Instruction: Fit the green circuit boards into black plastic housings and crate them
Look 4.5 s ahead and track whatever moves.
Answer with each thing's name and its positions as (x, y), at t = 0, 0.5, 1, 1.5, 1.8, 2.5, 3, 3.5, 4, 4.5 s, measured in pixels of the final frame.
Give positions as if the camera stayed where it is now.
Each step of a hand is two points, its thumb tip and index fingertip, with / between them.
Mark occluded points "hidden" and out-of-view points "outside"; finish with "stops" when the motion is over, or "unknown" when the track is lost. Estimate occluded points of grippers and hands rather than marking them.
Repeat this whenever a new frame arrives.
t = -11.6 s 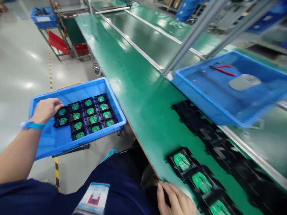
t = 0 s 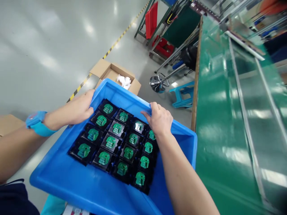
blue plastic crate: (117, 155) (113, 155) (116, 155) (122, 152) (123, 151) (125, 149) (128, 147) (128, 147) (129, 146) (131, 146)
right hand: (143, 110)/(149, 109) (146, 113)/(149, 107) (129, 113)/(130, 109) (118, 108)/(117, 108) (117, 108)/(117, 108) (104, 121)/(106, 123) (103, 131)/(104, 133) (104, 132)/(104, 134) (104, 132)/(102, 133) (91, 142)/(94, 143)

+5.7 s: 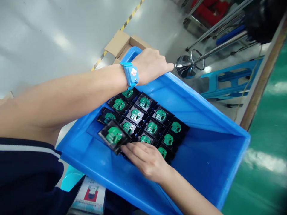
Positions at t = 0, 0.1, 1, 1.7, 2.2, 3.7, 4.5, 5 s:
black housing with green circuit board: (109, 117) (109, 117) (109, 117) (104, 126) (107, 121) (107, 121) (108, 123) (109, 116)
black housing with green circuit board: (114, 135) (126, 132) (140, 124) stops
left hand: (152, 74)/(162, 70) (154, 75)/(162, 70) (152, 70)/(162, 70) (151, 73)/(162, 71) (150, 74)/(163, 70) (146, 78)/(159, 71) stops
right hand: (130, 153)/(122, 146) (140, 151)/(132, 144) (113, 134)/(112, 135) (117, 131)/(114, 131) (117, 126)/(117, 126) (111, 127)/(113, 131) (104, 132)/(105, 134) (104, 124)/(106, 127)

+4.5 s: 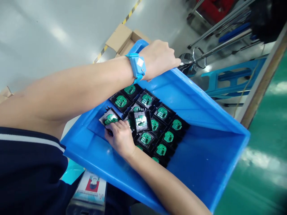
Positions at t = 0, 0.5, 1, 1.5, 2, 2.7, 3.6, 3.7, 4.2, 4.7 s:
blue plastic crate: (153, 130) (154, 130) (148, 129) (150, 124) (151, 124) (151, 124) (154, 125) stops
black housing with green circuit board: (110, 119) (111, 112) stops
black housing with green circuit board: (142, 121) (142, 121) (143, 121) (143, 120) (141, 120) (135, 125) (103, 127) stops
left hand: (149, 74)/(165, 69) (150, 74)/(165, 68) (150, 78)/(164, 67) stops
right hand: (106, 128)/(107, 130) (106, 120)/(108, 123) (154, 118)/(155, 117) (121, 114)/(125, 111) (129, 110)/(130, 112) (145, 126)/(143, 127) (113, 125)/(113, 128) (113, 125)/(113, 128) (113, 125)/(111, 128) (111, 123)/(111, 124)

